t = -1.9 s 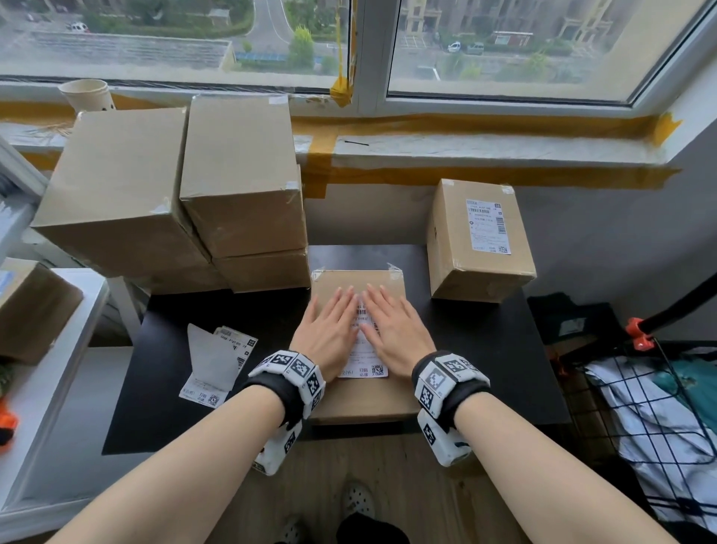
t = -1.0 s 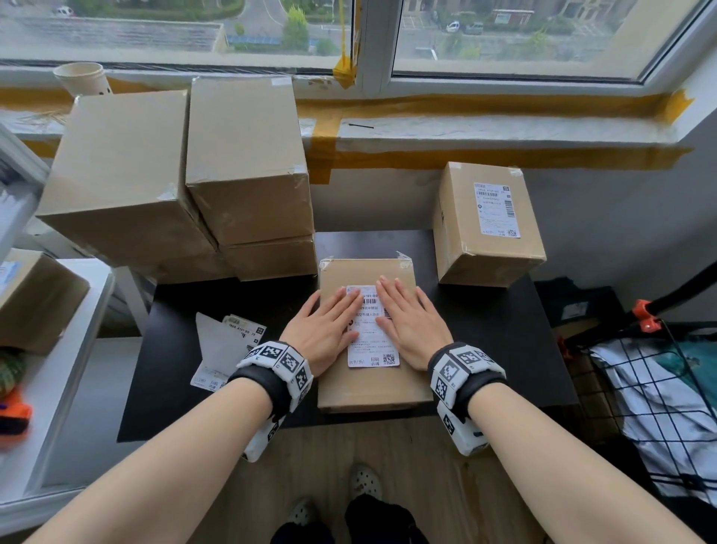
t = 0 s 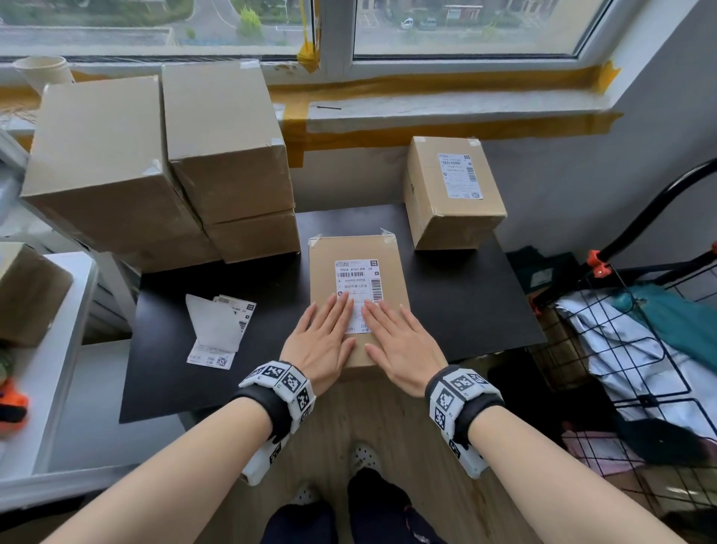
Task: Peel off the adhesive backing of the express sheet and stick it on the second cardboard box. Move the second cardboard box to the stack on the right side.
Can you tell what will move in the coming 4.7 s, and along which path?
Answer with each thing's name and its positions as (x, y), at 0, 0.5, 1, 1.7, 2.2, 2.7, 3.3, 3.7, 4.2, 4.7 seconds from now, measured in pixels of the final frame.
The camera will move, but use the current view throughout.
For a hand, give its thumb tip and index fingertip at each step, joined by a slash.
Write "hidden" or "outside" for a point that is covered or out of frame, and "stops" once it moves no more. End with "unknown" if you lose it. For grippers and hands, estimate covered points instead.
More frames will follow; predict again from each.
cardboard box: (358, 301) (357, 299) (357, 297) (361, 309) (368, 256) (449, 149) (488, 134) (485, 136) (480, 142) (480, 142)
left hand: (356, 336)/(352, 297) (344, 327)/(338, 288) (345, 324)/(343, 287) (326, 334)/(317, 314) (315, 272)/(317, 250) (393, 170)/(397, 143) (447, 155)/(445, 135) (449, 150)/(443, 134) (387, 158)/(380, 156) (224, 185)/(220, 180)
right hand: (365, 341)/(364, 307) (357, 320)/(353, 287) (355, 310)/(357, 274) (401, 338)/(405, 311) (417, 294)/(424, 254) (497, 190)/(499, 148) (531, 154)/(524, 131) (528, 155)/(525, 137) (497, 143)/(498, 149) (335, 172)/(345, 171)

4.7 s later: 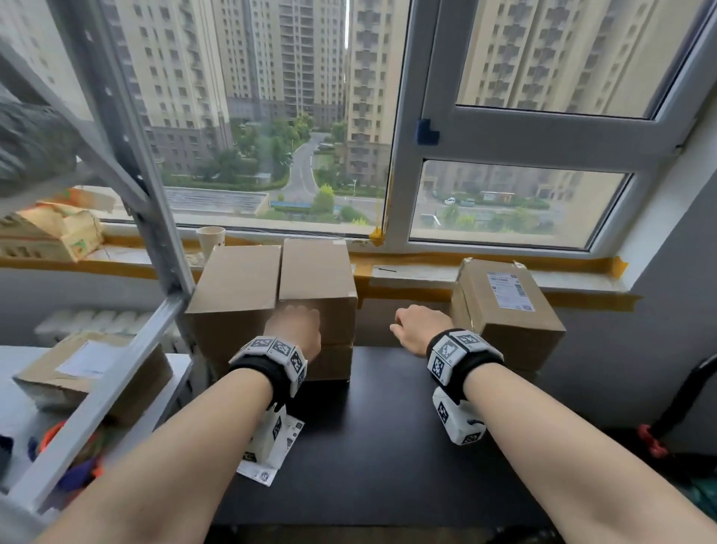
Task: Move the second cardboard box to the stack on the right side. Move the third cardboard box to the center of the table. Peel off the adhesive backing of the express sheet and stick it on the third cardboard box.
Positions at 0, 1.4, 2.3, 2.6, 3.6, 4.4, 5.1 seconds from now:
cardboard box: (318, 286) (323, 280) (413, 345) (418, 402) (405, 407) stops
white label backing paper: (265, 432) (265, 432) (265, 432) (265, 432) (265, 432) (265, 432) (261, 410)
left hand: (316, 322)/(312, 318) (296, 283)/(293, 271) (380, 364)/(370, 337) (383, 425)/(379, 392) (347, 413)/(345, 389) (224, 462)/(229, 452) (224, 500)/(237, 461)
right hand: (392, 321)/(398, 321) (338, 282)/(352, 271) (429, 366)/(453, 345) (446, 430)/(460, 400) (421, 412)/(421, 403) (280, 441)/(280, 430) (259, 474)/(263, 454)

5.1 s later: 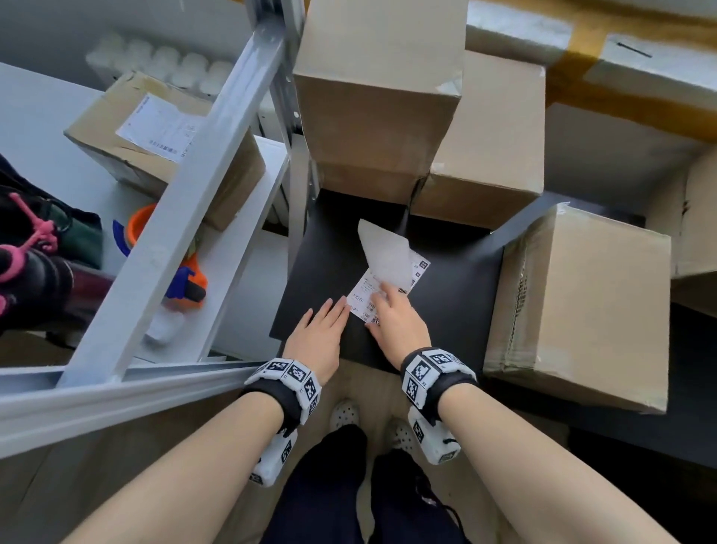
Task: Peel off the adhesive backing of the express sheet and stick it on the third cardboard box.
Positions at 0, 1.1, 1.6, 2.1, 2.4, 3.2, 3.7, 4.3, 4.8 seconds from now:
printed shipping label: (385, 286) (385, 285) (432, 246) (465, 235) (471, 237) (459, 245) (440, 246) (478, 238) (520, 243)
white label backing paper: hidden hidden hidden hidden hidden hidden (419, 235) (382, 240) (389, 251)
white label backing paper: (385, 254) (395, 249) (412, 235) stops
left hand: (333, 334)/(347, 297) (367, 322)/(381, 297) (435, 263)/(437, 251) (459, 245)/(467, 243) (469, 243)/(473, 245) (460, 250)/(460, 255) (409, 241)/(404, 234) (332, 244)/(340, 243) (365, 259)/(371, 256)
right hand: (372, 320)/(375, 296) (393, 300)/(393, 305) (435, 250)/(426, 252) (466, 241)/(457, 242) (475, 244)/(466, 246) (466, 253)/(455, 252) (475, 258)/(465, 256) (540, 240)/(532, 240) (546, 231)/(542, 235)

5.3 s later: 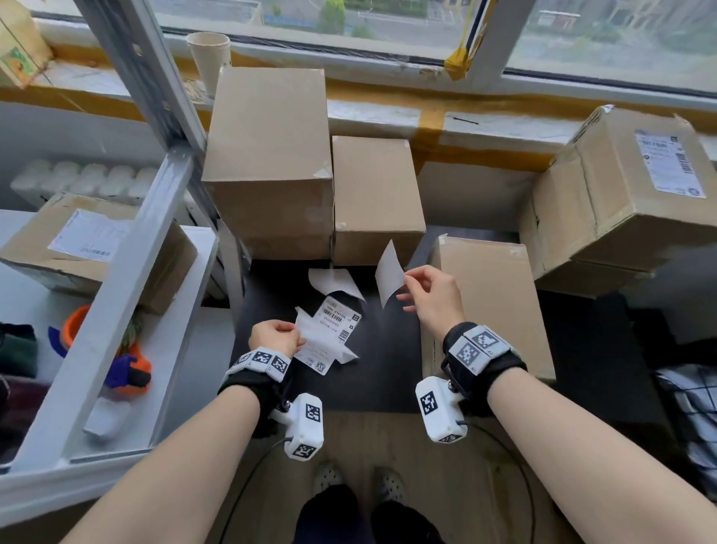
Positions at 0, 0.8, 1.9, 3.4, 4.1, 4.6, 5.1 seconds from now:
cardboard box: (491, 303) (491, 303) (491, 303) (491, 303) (495, 314) (498, 313) (503, 318)
printed shipping label: (390, 273) (399, 256) (502, 289) (495, 310) stops
left hand: (296, 333)/(298, 330) (377, 233)/(383, 259) (489, 298)/(472, 292) (475, 302)/(468, 310) (487, 293)/(485, 264) (486, 307)/(482, 274) (491, 341)/(477, 284)
right hand: (409, 276)/(404, 278) (422, 273)/(416, 274) (525, 295)/(525, 299) (508, 305)/(514, 315) (493, 299)/(490, 269) (493, 302)/(490, 269) (507, 334)/(508, 291)

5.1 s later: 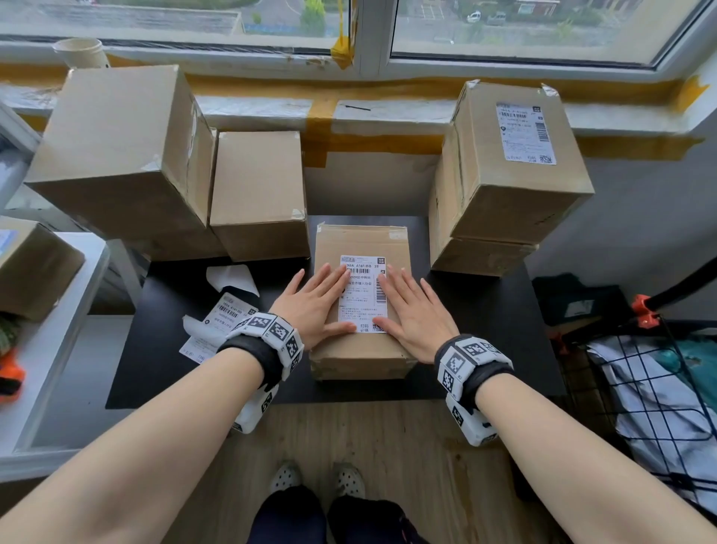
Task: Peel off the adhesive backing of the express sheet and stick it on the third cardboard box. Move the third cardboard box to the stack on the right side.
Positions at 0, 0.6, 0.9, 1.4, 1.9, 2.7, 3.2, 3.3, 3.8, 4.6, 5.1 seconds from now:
cardboard box: (362, 299) (362, 299) (360, 298) (361, 299) (394, 327) (478, 327) (516, 316) stops
cardboard box: (118, 148) (118, 148) (118, 148) (118, 148) (118, 148) (118, 148) (118, 148) (118, 148) (118, 148) (118, 148) (136, 156)
printed shipping label: (362, 294) (363, 293) (362, 292) (363, 294) (397, 329) (517, 327) (519, 320) stops
left hand: (357, 323)/(349, 268) (351, 319)/(341, 281) (354, 301)/(348, 267) (320, 306)/(322, 287) (347, 349)/(348, 314) (488, 355)/(475, 311) (473, 326)/(460, 309) (462, 325)/(446, 315) (319, 272)/(314, 266) (26, 189)/(30, 188) (50, 172)/(45, 181)
right hand: (375, 315)/(380, 273) (378, 341)/(374, 299) (360, 307)/(361, 272) (404, 309)/(422, 281) (444, 364)/(451, 324) (570, 355)/(563, 318) (570, 337)/(561, 316) (564, 333)/(556, 320) (428, 276)/(435, 263) (157, 171)/(177, 162) (143, 156)/(165, 127)

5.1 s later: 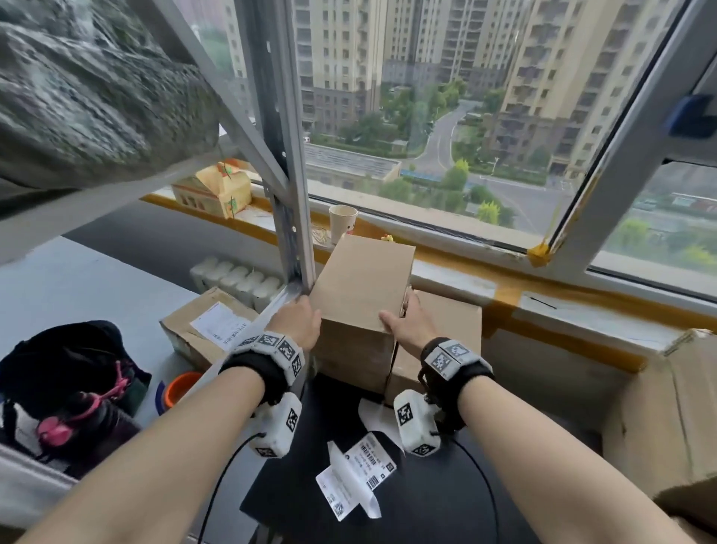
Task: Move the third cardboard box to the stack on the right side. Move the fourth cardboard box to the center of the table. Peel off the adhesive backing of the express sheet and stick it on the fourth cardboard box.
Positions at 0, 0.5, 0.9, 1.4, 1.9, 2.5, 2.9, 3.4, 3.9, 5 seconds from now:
cardboard box: (361, 301) (375, 300) (453, 365) (531, 535) (513, 534) (524, 531) stops
printed shipping label: (358, 474) (358, 474) (358, 474) (358, 474) (358, 474) (358, 474) (358, 474) (358, 474) (353, 468) (372, 431)
left hand: (317, 308)/(307, 309) (329, 326)/(322, 316) (389, 398)/(393, 373) outside/(462, 505) outside/(457, 507) outside/(444, 504) (344, 532)/(354, 500) (288, 519)/(303, 487) (303, 503)/(319, 470) (367, 469)/(377, 444)
right hand: (379, 313)/(397, 292) (406, 333)/(417, 296) (490, 439)/(518, 380) outside outside outside (463, 527)/(462, 507) (329, 515)/(334, 505) (333, 504)/(345, 485) (376, 446)/(368, 445)

